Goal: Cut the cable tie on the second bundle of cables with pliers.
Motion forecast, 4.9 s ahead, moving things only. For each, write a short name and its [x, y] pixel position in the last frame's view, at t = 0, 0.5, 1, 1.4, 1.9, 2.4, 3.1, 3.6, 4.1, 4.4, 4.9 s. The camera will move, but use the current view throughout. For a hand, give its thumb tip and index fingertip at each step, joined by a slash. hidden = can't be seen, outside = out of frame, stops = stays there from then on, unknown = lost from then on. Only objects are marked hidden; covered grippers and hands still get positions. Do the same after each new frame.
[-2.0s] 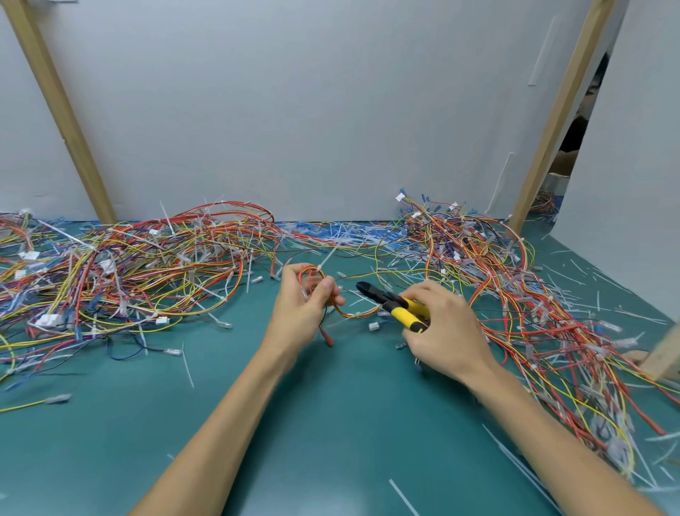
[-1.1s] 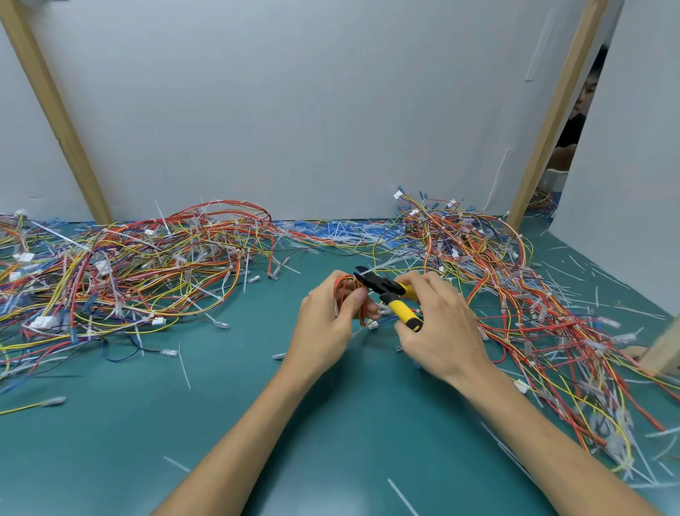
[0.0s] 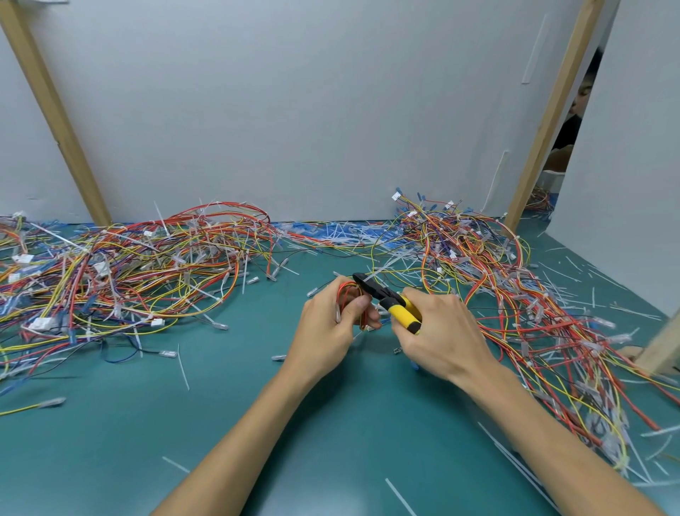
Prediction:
yellow and black cutting pliers: [394, 303] [395, 305] [400, 300] [460, 263] [476, 285] [473, 284] [462, 274] [408, 318] [409, 333] stops
multicolored cable bundle with connectors: [359, 306] [360, 306] [357, 307] [353, 296] [352, 300] [362, 301] [326, 288] [324, 278] [346, 296] [349, 300] [352, 298]
left hand: [362, 295]/[372, 298] [361, 296]/[371, 300] [348, 283]/[351, 289] [261, 263]/[258, 251] [426, 361]/[443, 330] [442, 382]/[430, 339] [332, 255]/[324, 269] [309, 253]/[305, 263] [329, 263]/[340, 276] [325, 265]/[346, 276] [321, 258]/[339, 276]
right hand: [396, 319]/[417, 324] [399, 321]/[415, 326] [399, 315]/[423, 319] [441, 273]/[445, 283] [451, 278]/[454, 285] [446, 277]/[445, 281] [444, 286]/[442, 289] [400, 332]/[400, 306] [360, 319]/[365, 331] [365, 316]/[371, 323] [374, 314]/[383, 319]

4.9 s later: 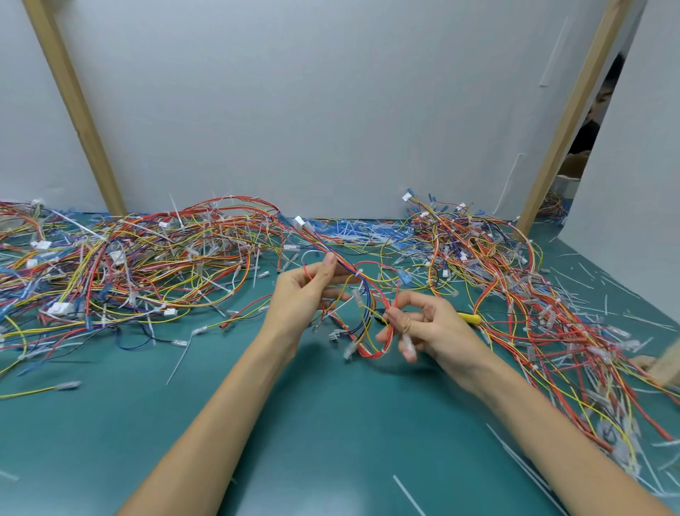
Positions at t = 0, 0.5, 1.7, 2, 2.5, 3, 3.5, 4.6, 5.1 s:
multicolored cable bundle with connectors: [363, 296] [378, 287] [405, 288] [408, 295] [428, 283] [432, 273] [434, 268] [437, 269] [466, 265]
left hand: [334, 254]/[352, 273] [319, 238]/[351, 263] [387, 323]/[368, 318] [396, 338]/[377, 330] [372, 320]/[370, 328] [370, 317]/[372, 333] [369, 309]/[368, 332] [380, 316]/[372, 328] [357, 321]/[360, 293]
right hand: [386, 312]/[394, 317] [405, 294]/[407, 299] [414, 286]/[420, 261] [412, 291]/[420, 265] [429, 285]/[439, 246] [433, 287]/[439, 254] [431, 283]/[434, 256] [435, 283]/[441, 253] [467, 272]/[490, 242]

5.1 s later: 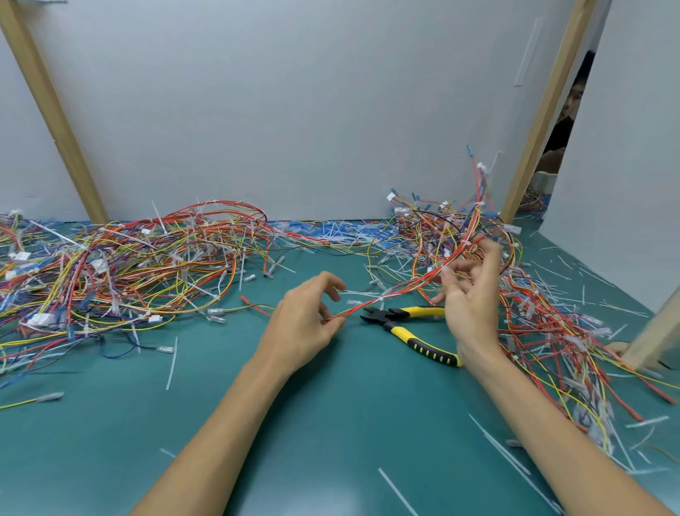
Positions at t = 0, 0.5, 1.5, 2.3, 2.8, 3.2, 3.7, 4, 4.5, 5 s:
multicolored cable bundle with connectors: [446, 262] [455, 255] [436, 259] [435, 261] [434, 258] [432, 256] [372, 281] [354, 284] [344, 297] [344, 295]
left hand: [342, 321]/[344, 292] [330, 301]/[332, 300] [307, 259]/[333, 250] [334, 278]/[328, 252] [367, 305]/[355, 311] [365, 301]/[358, 308] [317, 256]/[337, 252] [330, 259]/[330, 253] [322, 264]/[328, 261] [321, 261]/[333, 267]
right hand: [448, 268]/[467, 239] [459, 262]/[471, 231] [434, 270]/[446, 248] [431, 267]/[448, 241] [427, 269]/[447, 245] [425, 272]/[441, 245] [400, 298]/[379, 274] [405, 311]/[360, 287] [404, 318]/[352, 291] [410, 316]/[360, 279]

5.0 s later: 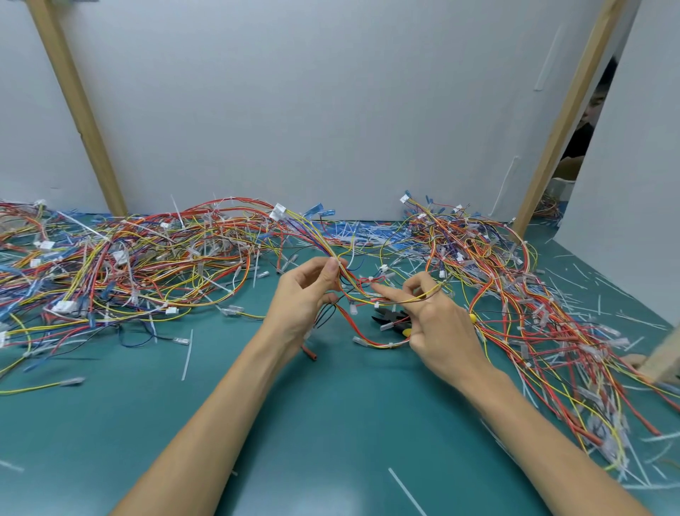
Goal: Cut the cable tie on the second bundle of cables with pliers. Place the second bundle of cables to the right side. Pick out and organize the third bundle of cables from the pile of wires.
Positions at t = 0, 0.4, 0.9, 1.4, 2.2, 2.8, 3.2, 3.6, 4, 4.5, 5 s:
multicolored cable bundle with connectors: [359, 295] [358, 292] [383, 272] [489, 173] [472, 283] [482, 283] hidden hidden hidden hidden hidden
left hand: [336, 260]/[348, 266] [333, 256]/[341, 277] [316, 247]/[350, 261] [379, 289]/[380, 302] [444, 370]/[464, 354] [349, 312]/[368, 311] [308, 288]/[323, 277] [230, 291]/[236, 271] [232, 288]/[235, 274] [211, 201]/[211, 189] [187, 222]/[185, 207]
right hand: [423, 318]/[374, 280] [397, 304]/[376, 286] [403, 291]/[393, 273] [500, 146]/[489, 128] [457, 269]/[458, 246] [405, 365]/[392, 320] [485, 348]/[461, 331] [398, 317]/[396, 328] [321, 335]/[352, 349] stops

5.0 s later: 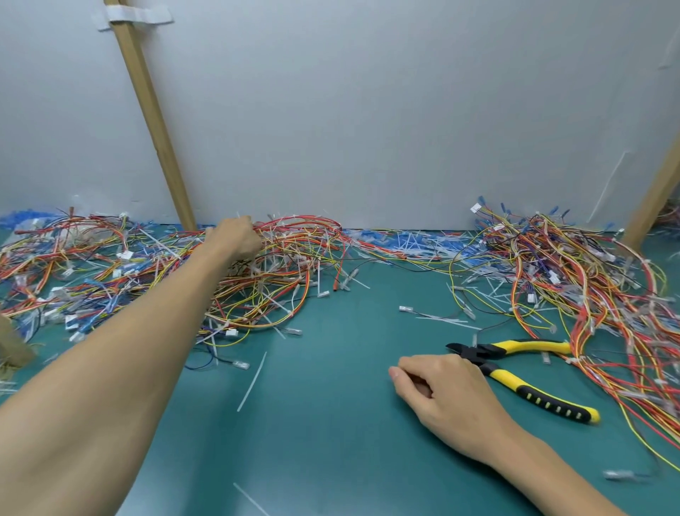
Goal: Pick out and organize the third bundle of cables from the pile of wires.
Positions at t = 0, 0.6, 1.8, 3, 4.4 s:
multicolored cable bundle with connectors and ties: [292, 226] [282, 201] [363, 204] [443, 295] [405, 336]
left hand: [249, 235]/[247, 220] [262, 194]/[251, 189] [392, 161]/[380, 163] [287, 317]/[258, 241] [382, 300]/[375, 269]
right hand: [391, 371]/[430, 391] [390, 370]/[430, 391] [422, 325]/[408, 358] [526, 260]/[499, 258] [411, 357]/[415, 366]

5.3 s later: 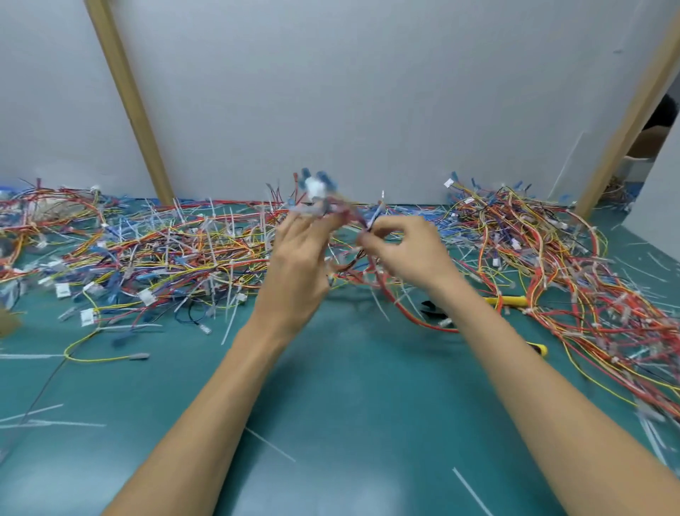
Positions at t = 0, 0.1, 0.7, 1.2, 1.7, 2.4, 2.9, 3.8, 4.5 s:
multicolored cable bundle with connectors and ties: [374, 255] [402, 239] [359, 286] [389, 212] [440, 193] [450, 199] [457, 198] [529, 169] [538, 165]
left hand: [323, 240]/[344, 212] [307, 232]/[328, 223] [303, 267]/[283, 242] [317, 250]/[308, 250] [305, 271]/[298, 251] [294, 228]/[277, 230] [312, 227]/[318, 226] [383, 260]/[388, 253] [323, 268]/[318, 254]
right hand: [359, 235]/[361, 247] [394, 206]/[390, 217] [362, 284]/[349, 263] [362, 187]/[363, 194] [429, 141]/[427, 158] [465, 141]/[448, 162] [478, 138]/[459, 160] [565, 81]/[552, 99] [557, 73]/[554, 85]

